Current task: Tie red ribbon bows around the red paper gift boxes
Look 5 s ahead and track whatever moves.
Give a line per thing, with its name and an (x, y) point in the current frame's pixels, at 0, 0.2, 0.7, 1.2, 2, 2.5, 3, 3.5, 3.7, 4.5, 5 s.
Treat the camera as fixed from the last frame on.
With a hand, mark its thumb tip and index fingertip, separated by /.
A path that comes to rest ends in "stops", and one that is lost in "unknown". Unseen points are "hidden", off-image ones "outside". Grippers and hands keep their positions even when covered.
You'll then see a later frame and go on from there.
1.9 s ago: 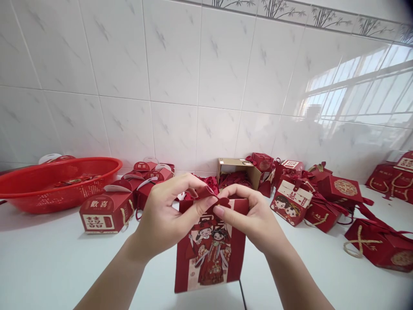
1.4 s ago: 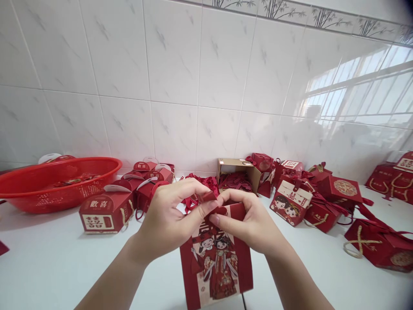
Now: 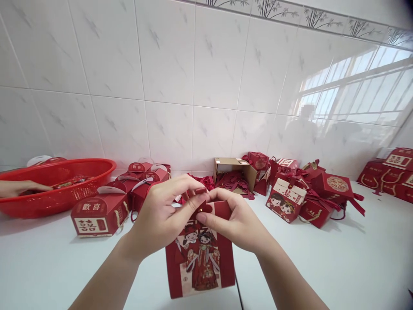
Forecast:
red gift box with cartoon couple: (201, 251) (204, 243) (269, 200) stops
red gift box with gold emblem and red cord handle: (140, 196) (140, 196) (140, 196) (140, 196) (161, 207) (196, 219) (197, 219) (198, 220) (199, 220) (209, 235) (206, 235)
red satin ribbon: hidden hidden (182, 223) (182, 223) (174, 207) (214, 215) (215, 215) (221, 208) (223, 208) (214, 262) (258, 194)
left hand: (204, 194)/(208, 199) (201, 192)/(206, 192) (182, 179)/(187, 173) (150, 170)/(145, 168) (167, 199)/(164, 199) (192, 215)/(194, 198) (202, 212)/(188, 211) (202, 214)/(190, 214) (200, 215)/(190, 214) (196, 233)/(199, 225) (196, 234)/(200, 225)
right hand: (200, 219)/(200, 208) (213, 214)/(218, 219) (275, 180)/(276, 180) (258, 176)/(258, 177) (244, 184)/(243, 188) (225, 215)/(222, 209) (217, 212)/(216, 212) (224, 188)/(220, 182) (231, 187)/(221, 177) (219, 206)/(226, 213) (314, 169)/(314, 172)

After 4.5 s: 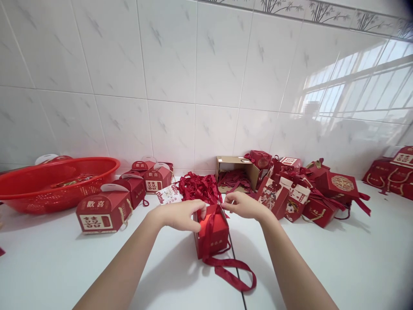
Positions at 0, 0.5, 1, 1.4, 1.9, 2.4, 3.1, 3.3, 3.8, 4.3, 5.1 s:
red satin ribbon: (216, 258) (260, 193) (256, 215) (251, 249) (244, 251) (241, 250) (235, 246) (235, 246) (228, 224) (224, 213) (219, 205)
left hand: (198, 230)/(202, 222) (198, 231)/(203, 223) (199, 230)/(201, 223) (200, 232)/(206, 219) (199, 217)/(197, 215) (198, 216)/(204, 205) (206, 202)/(203, 212) (206, 206)/(201, 212) (179, 172)/(185, 163) unknown
right hand: (222, 204)/(228, 211) (319, 167)/(318, 170) unknown

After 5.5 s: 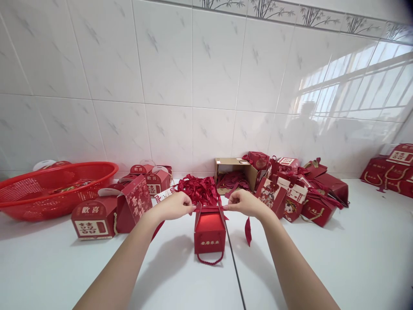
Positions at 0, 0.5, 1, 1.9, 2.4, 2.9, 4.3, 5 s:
red gift box with gold emblem and red cord handle: (210, 232) (210, 232) (210, 232) (210, 232) (210, 232) (210, 232) (208, 251) (210, 251)
red satin ribbon: (213, 208) (213, 210) (211, 216) (213, 211) (222, 200) (223, 202) (220, 216) (224, 219)
left hand: (198, 208)/(189, 217) (195, 212)/(186, 214) (187, 221)/(182, 220) (181, 237)/(192, 216) (198, 181)/(198, 181) (189, 171)/(189, 169) (179, 166)/(177, 165) (183, 169)/(183, 165)
right hand: (223, 208)/(234, 209) (225, 210)/(232, 211) (230, 218)/(233, 217) (235, 243)/(225, 218) (232, 186)/(229, 177) (245, 169)/(240, 168) (251, 168)/(253, 166) (254, 169)/(255, 166)

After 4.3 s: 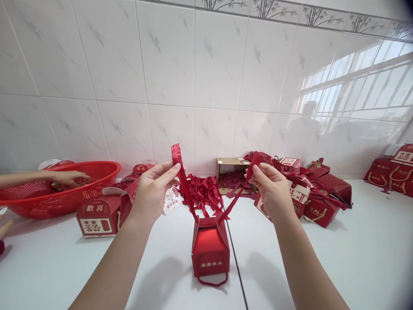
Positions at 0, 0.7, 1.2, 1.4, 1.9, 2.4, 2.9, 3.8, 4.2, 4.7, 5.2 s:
red gift box with gold emblem and red cord handle: (210, 250) (212, 250) (211, 250) (211, 250) (216, 252) (214, 252) (217, 253) (218, 252) (219, 253) (212, 245) (215, 246)
red satin ribbon: (223, 215) (226, 218) (227, 218) (226, 219) (229, 222) (229, 222) (228, 222) (207, 196) (217, 200) (213, 231) (215, 231)
left hand: (182, 166)/(180, 165) (186, 168)/(185, 165) (184, 166)/(181, 162) (185, 166)/(183, 164) (185, 168)/(182, 165) (185, 167)/(182, 164) (190, 169)/(189, 169) (207, 184)/(209, 175) (203, 187)/(206, 178) (150, 243)/(156, 241) (209, 232)/(199, 233)
right hand: (254, 168)/(255, 166) (256, 168)/(257, 166) (258, 167)/(259, 165) (260, 167)/(260, 165) (260, 166)/(261, 164) (263, 166)/(263, 164) (257, 167)/(255, 168) (226, 194)/(209, 194) (241, 190)/(230, 185) (286, 234)/(285, 241) (230, 227)/(224, 222)

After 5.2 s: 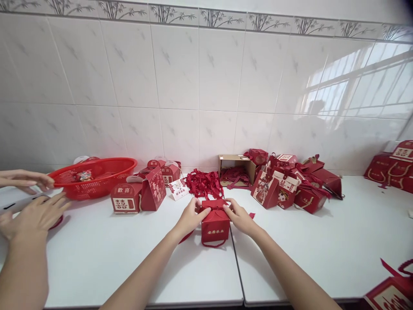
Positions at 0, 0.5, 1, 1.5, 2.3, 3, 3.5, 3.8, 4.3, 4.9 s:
red gift box with gold emblem and red cord handle: (215, 223) (217, 225) (220, 227) (218, 228) (220, 227) (219, 234) (218, 232) (216, 234) (216, 233) (215, 228)
left hand: (209, 207)/(202, 208) (202, 207)/(196, 212) (218, 208)/(214, 219) (218, 205)/(218, 214) (215, 209)/(219, 214) (212, 213)/(218, 219) (212, 213)/(217, 217) (212, 213)/(215, 218) (210, 212)/(213, 213) (211, 207)/(211, 214)
right hand: (225, 204)/(222, 202) (234, 216)/(241, 219) (225, 205)/(223, 213) (221, 206)/(222, 214) (218, 208)/(219, 213) (219, 217)/(220, 218) (219, 215)/(222, 216) (216, 216)/(217, 218) (217, 215)/(218, 217) (223, 208)/(225, 211)

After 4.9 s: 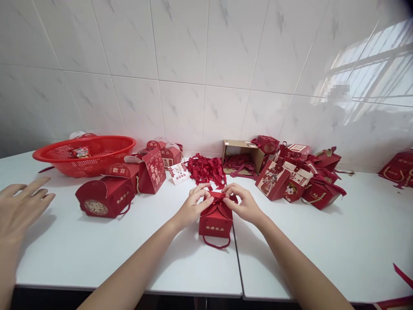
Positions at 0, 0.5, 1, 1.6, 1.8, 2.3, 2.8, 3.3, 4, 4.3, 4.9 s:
left hand: (212, 197)/(211, 204) (207, 193)/(205, 201) (212, 194)/(204, 204) (213, 195)/(204, 204) (213, 194)/(205, 204) (211, 190)/(213, 198) (211, 191)/(204, 203) (205, 192)/(202, 202) (206, 193)/(207, 192) (209, 197)/(209, 189) (212, 201)/(204, 207)
right hand: (226, 199)/(227, 202) (230, 202)/(233, 205) (229, 202)/(232, 204) (233, 196)/(234, 197) (231, 196)/(231, 195) (229, 200)/(222, 193) (234, 200)/(227, 197) (236, 205)/(235, 203) (233, 203)/(230, 200) (220, 199)/(216, 195) (222, 199)/(220, 201)

